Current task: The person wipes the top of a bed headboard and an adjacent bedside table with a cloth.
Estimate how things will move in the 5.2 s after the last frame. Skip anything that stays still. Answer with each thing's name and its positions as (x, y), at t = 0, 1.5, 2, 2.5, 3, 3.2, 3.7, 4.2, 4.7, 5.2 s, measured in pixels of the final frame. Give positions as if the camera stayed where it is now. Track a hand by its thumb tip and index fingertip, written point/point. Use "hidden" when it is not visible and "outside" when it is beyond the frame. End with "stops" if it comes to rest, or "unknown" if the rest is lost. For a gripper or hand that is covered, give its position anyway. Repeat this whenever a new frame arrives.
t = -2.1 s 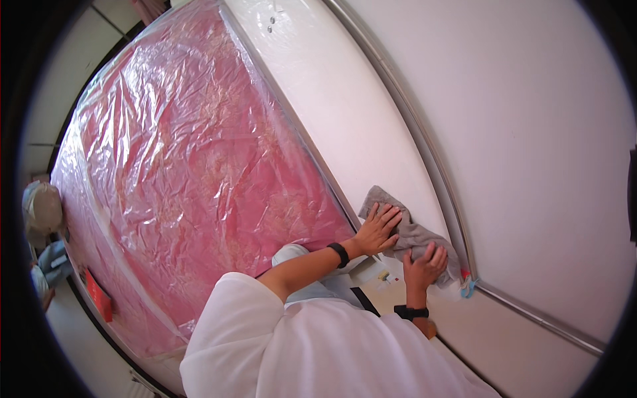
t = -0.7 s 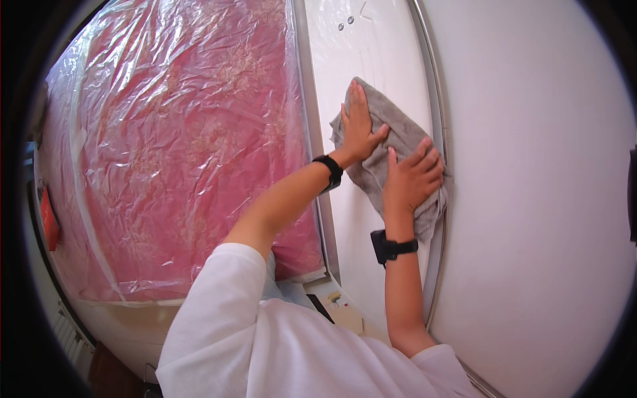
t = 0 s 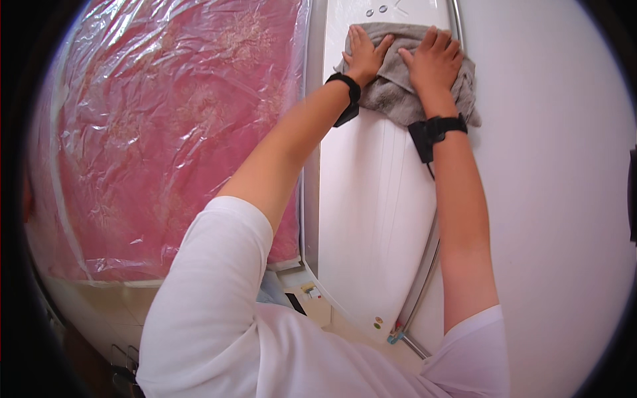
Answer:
gray cleaning cloth: (402, 76) (342, 287) (340, 274) (344, 209) (360, 87) (371, 68) (414, 132) (384, 194) (389, 158) (401, 108)
left hand: (394, 39)/(355, 26) (322, 272)/(322, 268) (320, 254)/(319, 248) (322, 190)/(317, 183) (326, 78)/(322, 84) (341, 42)/(337, 46) (407, 120)/(414, 114) (368, 182)/(354, 152) (364, 126)/(334, 108) (380, 67)/(356, 45)
right hand: (403, 49)/(433, 29) (337, 295)/(338, 280) (333, 283)/(337, 266) (333, 210)/(334, 182) (338, 85)/(344, 55) (354, 60)/(364, 30) (407, 149)/(436, 109) (394, 218)/(437, 189) (402, 175)/(437, 135) (420, 122)/(450, 83)

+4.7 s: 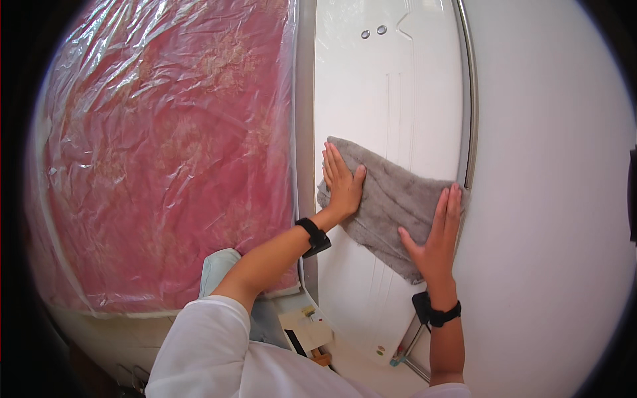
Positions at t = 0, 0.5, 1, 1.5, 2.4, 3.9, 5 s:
gray cleaning cloth: (392, 206) (405, 151) (416, 163) (406, 148) (396, 207) (390, 169) (398, 117)
left hand: (364, 166)/(330, 145) (381, 99)/(353, 73) (418, 155)/(424, 116) (388, 100)/(380, 67) (374, 192)/(383, 173) (387, 161)/(398, 140) (377, 81)/(378, 60)
right hand: (406, 227)/(446, 188) (427, 172)/(462, 129) (425, 175)/(461, 131) (429, 171)/(462, 130) (408, 223)/(442, 184) (403, 176)/(416, 141) (422, 113)/(434, 74)

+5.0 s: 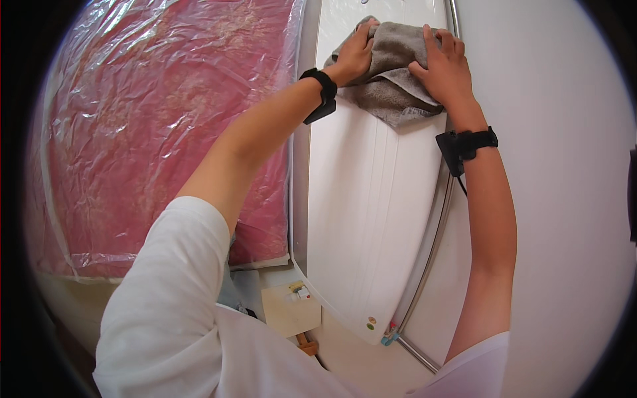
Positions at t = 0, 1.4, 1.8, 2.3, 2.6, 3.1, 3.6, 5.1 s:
gray cleaning cloth: (394, 68) (333, 353) (326, 342) (311, 319) (317, 330) (329, 346) (378, 329) (303, 272)
left hand: (376, 39)/(378, 23) (313, 349)/(326, 341) (310, 356)/(315, 352) (306, 318)/(310, 313) (314, 329)/(317, 318) (309, 331)/(327, 327) (380, 325)/(387, 329) (302, 271)/(299, 255)
right hand: (415, 61)/(425, 28) (340, 361)/(345, 363) (332, 341)/(351, 336) (316, 337)/(311, 318) (317, 346)/(323, 331) (331, 360)/(342, 352) (376, 324)/(382, 334) (297, 268)/(301, 267)

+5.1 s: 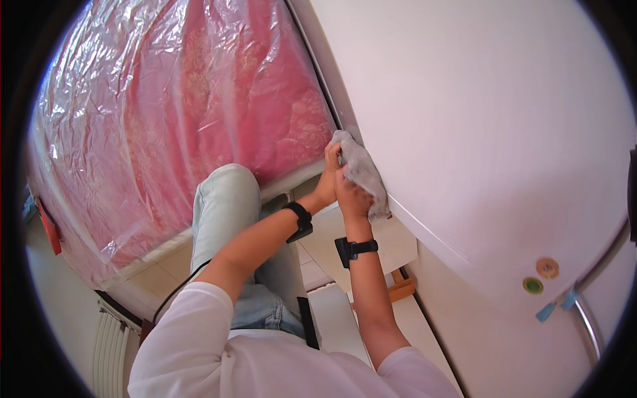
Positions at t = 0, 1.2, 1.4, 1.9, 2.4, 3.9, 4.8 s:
gray cleaning cloth: (361, 171) (504, 240) (451, 267) (554, 225) hidden hidden hidden
left hand: (360, 170)/(346, 140) (528, 337)/(556, 306) (454, 312)/(479, 303) (541, 257)/(590, 215) unknown
right hand: (346, 165)/(353, 162) (452, 246)/(483, 251) (435, 268)/(467, 278) (527, 229)/(528, 250) unknown

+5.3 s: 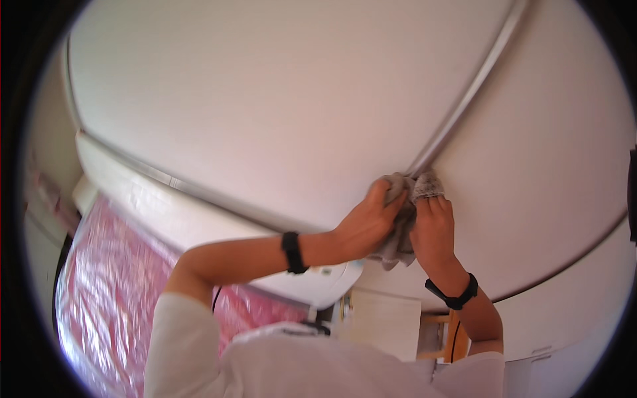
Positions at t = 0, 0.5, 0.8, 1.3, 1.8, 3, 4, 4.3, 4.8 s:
gray cleaning cloth: (404, 214) (347, 252) (338, 245) (225, 207) (302, 240) (328, 313) (369, 393) outside outside
left hand: (384, 228)/(405, 200) (344, 261)/(346, 248) (326, 252)/(324, 247) (212, 209)/(211, 201) (295, 246)/(294, 242) (309, 317)/(315, 310) outside outside outside
right hand: (415, 227)/(412, 218) (353, 262)/(350, 251) (334, 250)/(331, 244) (210, 204)/(209, 201) (301, 244)/(301, 241) (325, 318)/(321, 312) (391, 389)/(394, 378) outside outside

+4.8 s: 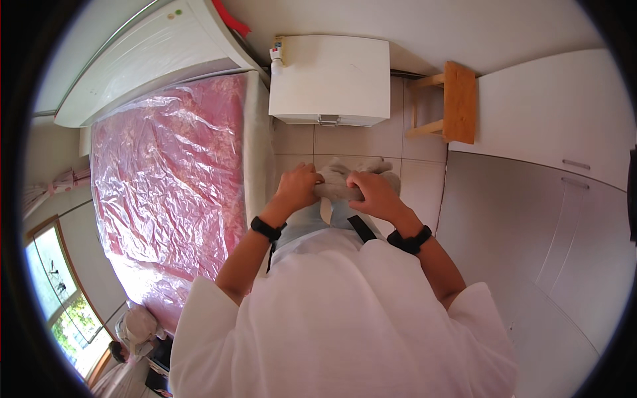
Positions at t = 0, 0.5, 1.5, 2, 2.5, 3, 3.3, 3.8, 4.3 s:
gray cleaning cloth: (344, 183) (343, 178) (322, 153) (316, 137) (337, 90) (330, 94) (329, 95) (345, 45) (334, 68)
left hand: (316, 195)/(326, 176) (340, 163)/(350, 140) (301, 166)/(302, 156) (301, 138)/(291, 135) (324, 96)/(319, 85) (301, 102)/(292, 103) (304, 91)/(287, 91) (316, 51)/(307, 49) (293, 92)/(293, 85)
right hand: (354, 202)/(352, 188) (361, 204)/(359, 194) (330, 172)/(334, 163) (332, 137)/(336, 140) (356, 100)/(360, 99) (358, 103)/(368, 102) (361, 93)/(369, 98) (378, 45)/(384, 46) (369, 98)/(373, 91)

